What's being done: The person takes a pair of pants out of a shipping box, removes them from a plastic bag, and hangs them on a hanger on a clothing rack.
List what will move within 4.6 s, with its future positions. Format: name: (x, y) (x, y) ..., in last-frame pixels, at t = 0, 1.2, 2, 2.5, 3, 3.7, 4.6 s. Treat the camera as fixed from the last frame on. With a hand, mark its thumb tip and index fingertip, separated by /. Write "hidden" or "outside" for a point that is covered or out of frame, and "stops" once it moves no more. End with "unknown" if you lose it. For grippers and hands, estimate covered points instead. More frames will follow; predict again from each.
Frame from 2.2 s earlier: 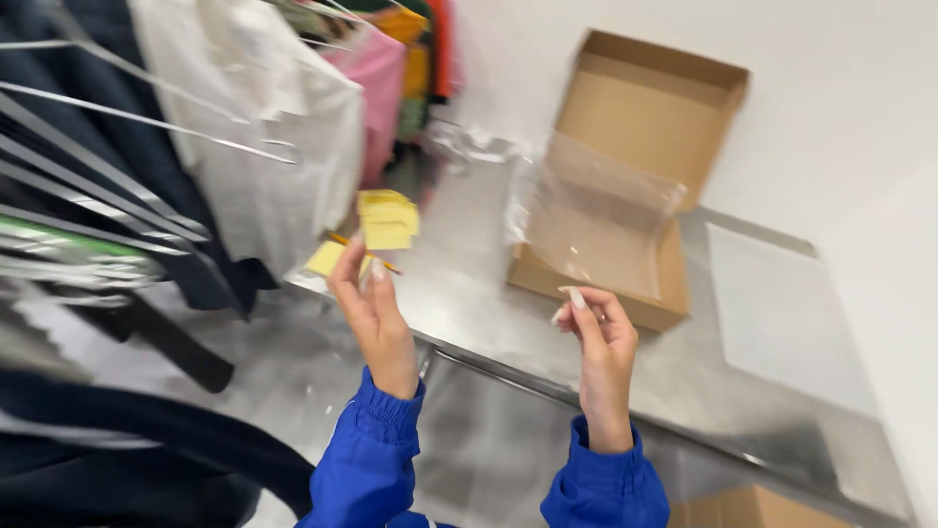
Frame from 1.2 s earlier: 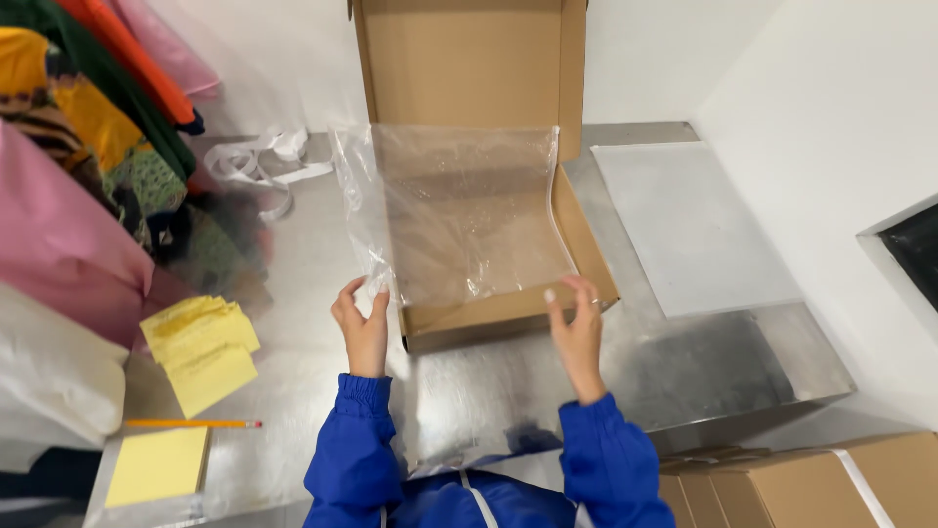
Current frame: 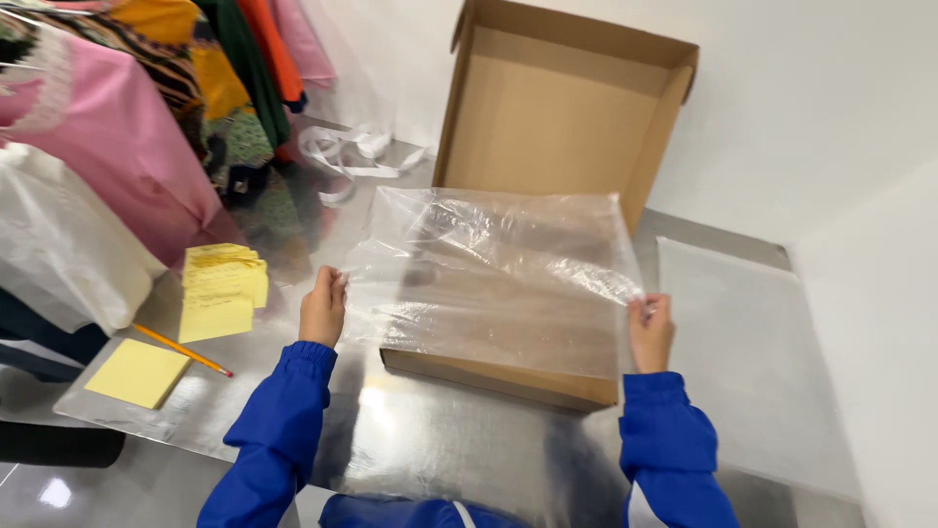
clear plastic zip bag: (491, 279) (566, 369) (570, 366) (568, 342) (588, 355) (573, 365) (565, 422)
left hand: (341, 279)/(342, 283) (434, 326)/(433, 322) (438, 258)/(440, 268) (458, 204)/(458, 211) (488, 260)/(484, 260) (470, 281)/(474, 272) (699, 364)/(688, 356)
right hand: (635, 301)/(644, 301) (705, 397)/(714, 384) (758, 353)/(753, 344) (788, 334)/(781, 329) (802, 349)/(798, 347) (761, 365)/(759, 364) (696, 367)/(702, 371)

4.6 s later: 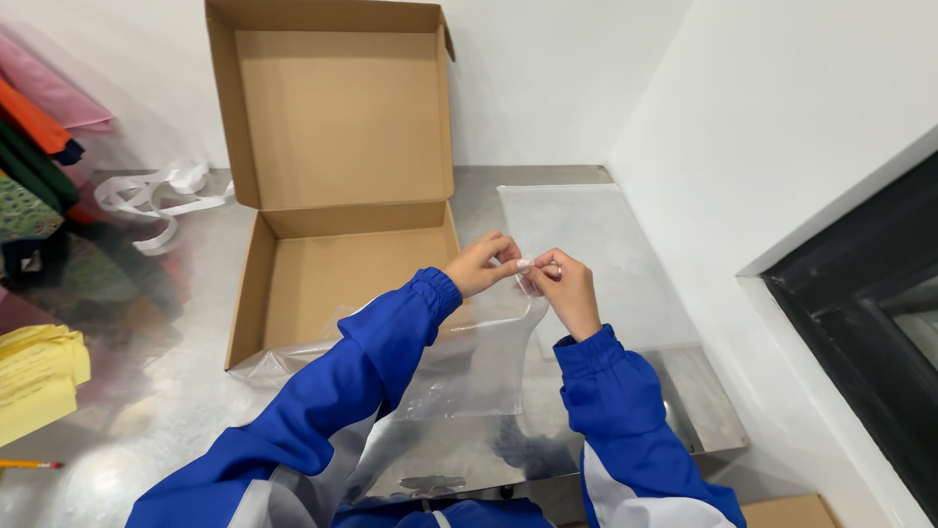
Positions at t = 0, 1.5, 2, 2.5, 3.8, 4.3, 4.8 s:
clear plastic zip bag: (447, 359) (482, 369) (484, 347) (485, 341) (511, 282) (546, 284) (585, 266)
left hand: (525, 265)/(519, 263) (579, 256)/(570, 268) (520, 198)/(514, 211) (452, 173)/(447, 187) (425, 262)/(380, 239) (448, 238)/(443, 227) (446, 281)/(437, 278)
right hand: (521, 267)/(530, 269) (587, 260)/(576, 280) (555, 288)/(555, 300) (596, 317)/(601, 334) (610, 292)/(614, 296) (649, 323)/(650, 315) (602, 331)/(604, 328)

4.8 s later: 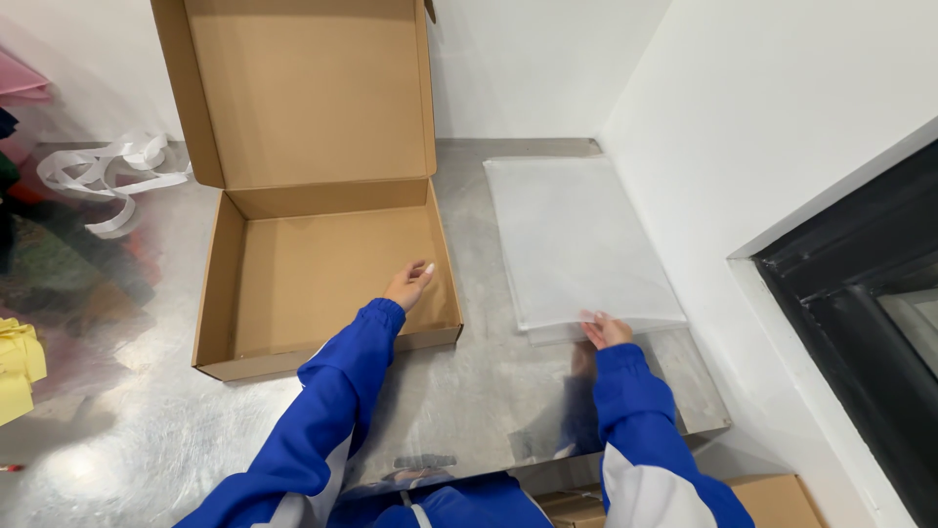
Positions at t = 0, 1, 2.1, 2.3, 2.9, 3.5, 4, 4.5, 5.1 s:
plain cardboard mailer box: (325, 188) (325, 188) (277, 171) (278, 177) (313, 215) (296, 246) (266, 285) (292, 292) (285, 294)
left hand: (433, 266)/(424, 261) (390, 276)/(395, 278) (178, 172)/(180, 156) (184, 199)/(189, 186) (208, 221)/(210, 212) (190, 241)/(197, 234) (100, 297)/(134, 283) (153, 360)/(150, 338) (160, 367)/(142, 354)
right hand: (596, 315)/(597, 312) (513, 268)/(510, 287) (421, 267)/(408, 261) (419, 261)/(409, 252) (421, 213)/(459, 174) (416, 205)/(446, 172) (458, 339)/(505, 303) (457, 379)/(453, 359) (448, 391)/(447, 351)

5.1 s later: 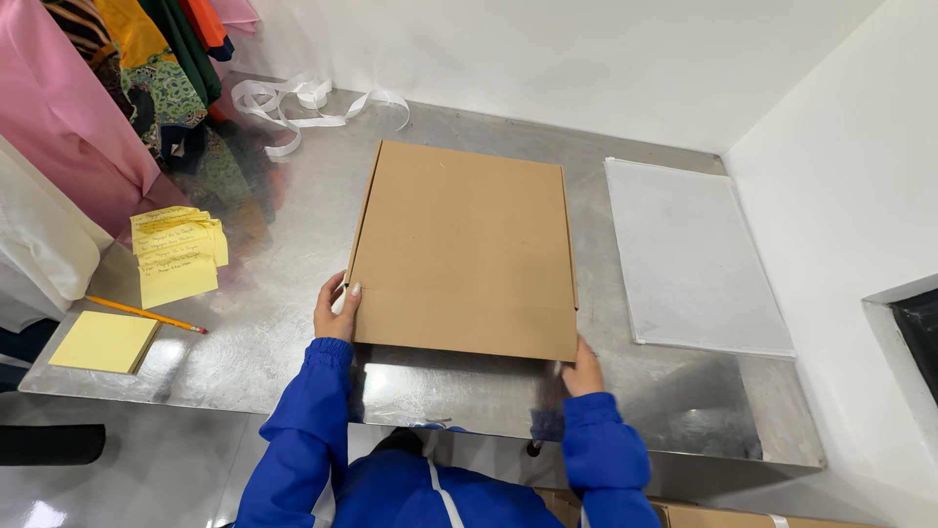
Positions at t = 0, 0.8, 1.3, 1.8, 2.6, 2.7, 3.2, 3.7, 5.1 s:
plain cardboard mailer box: (466, 249) (469, 254) (467, 253) (466, 253) (474, 234) (472, 235) (465, 236) (477, 254) outside
left hand: (360, 286)/(343, 272) (359, 288)/(348, 289) (351, 290)/(343, 288) (356, 296)/(347, 298) (354, 296)/(345, 304) (353, 304)/(343, 320) (325, 349)/(331, 360) (322, 339)/(316, 345) outside
right hand: (573, 366)/(574, 331) (518, 340)/(548, 279) (515, 347)/(549, 281) (520, 349)/(547, 283) (553, 307)/(600, 287) (585, 291)/(602, 297) (542, 287)/(559, 300) (550, 335)/(559, 344) outside

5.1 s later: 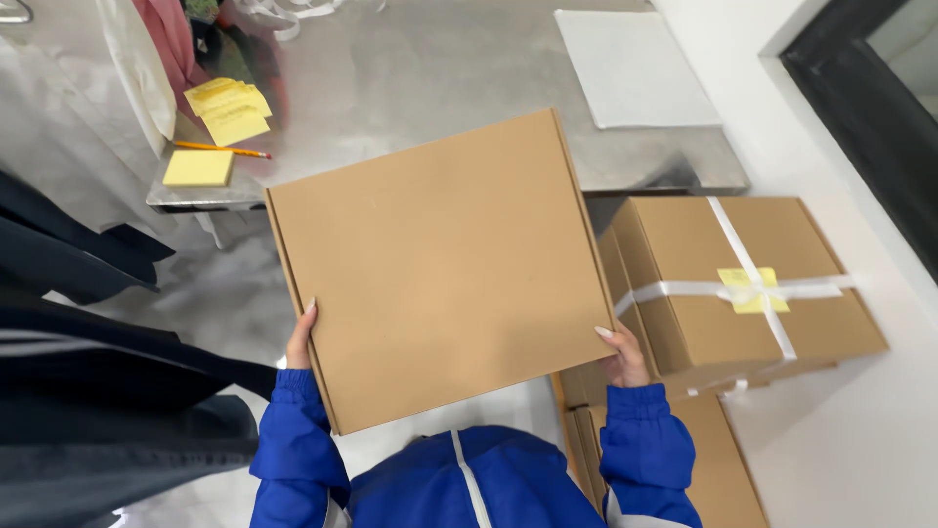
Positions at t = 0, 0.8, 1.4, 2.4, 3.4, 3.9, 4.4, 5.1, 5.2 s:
plain cardboard mailer box: (440, 267) (616, 415) (753, 479) (752, 505) (727, 483) stops
ribbon-tied cardboard box with yellow note: (750, 286) (750, 286) (750, 286) (750, 286) (750, 286) (750, 286) (750, 286) (716, 288) (719, 286)
white ribbon tied in a bow: (756, 290) (756, 290) (756, 290) (756, 290) (756, 290) (756, 290) (756, 290) (732, 289) (736, 288)
left hand: (319, 304)/(326, 294) (468, 426)/(464, 401) (596, 463)/(578, 421) (617, 458)/(612, 451) (565, 454)/(572, 452) (572, 437)/(582, 433) (579, 356)/(590, 355) (598, 319)/(609, 327) (599, 320)/(610, 328)
right hand: (601, 330)/(595, 309) (791, 526)/(772, 479) outside outside outside/(706, 521) (734, 481)/(718, 461) (700, 383)/(663, 381) (681, 346)/(668, 377) (684, 345)/(668, 375)

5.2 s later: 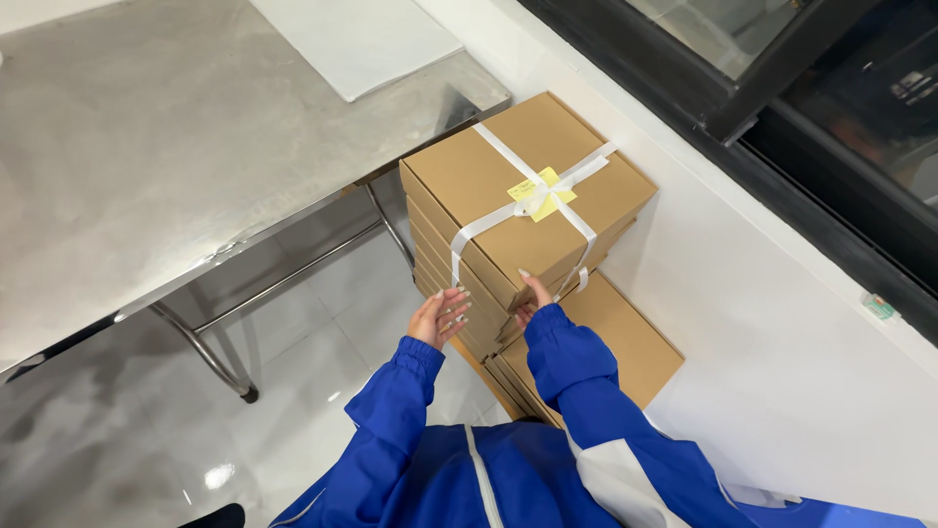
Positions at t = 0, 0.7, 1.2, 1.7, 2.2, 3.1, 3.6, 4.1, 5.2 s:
ribbon-tied cardboard box with yellow note: (532, 198) (520, 202) (370, 188) (306, 211) (228, 139) (200, 137) stops
white ribbon tied in a bow: (545, 192) (532, 195) (388, 185) (301, 201) (194, 116) (161, 111) (149, 112) (170, 107) (145, 111)
left hand: (443, 291)/(458, 291) (430, 280)/(430, 288) (338, 305)/(344, 300) (232, 306)/(246, 307) (88, 216)/(116, 222) (80, 200)/(79, 214) (93, 162)/(48, 155) (158, 116)/(150, 110) (52, 117)/(53, 113)
right hand: (521, 271)/(529, 298) (532, 279)/(548, 288) (497, 249)/(489, 247) (377, 131)/(383, 157) (268, 76)/(297, 113) (226, 108)/(276, 139) (239, 108)/(243, 88) (196, 101)/(194, 92) (197, 113)/(194, 107)

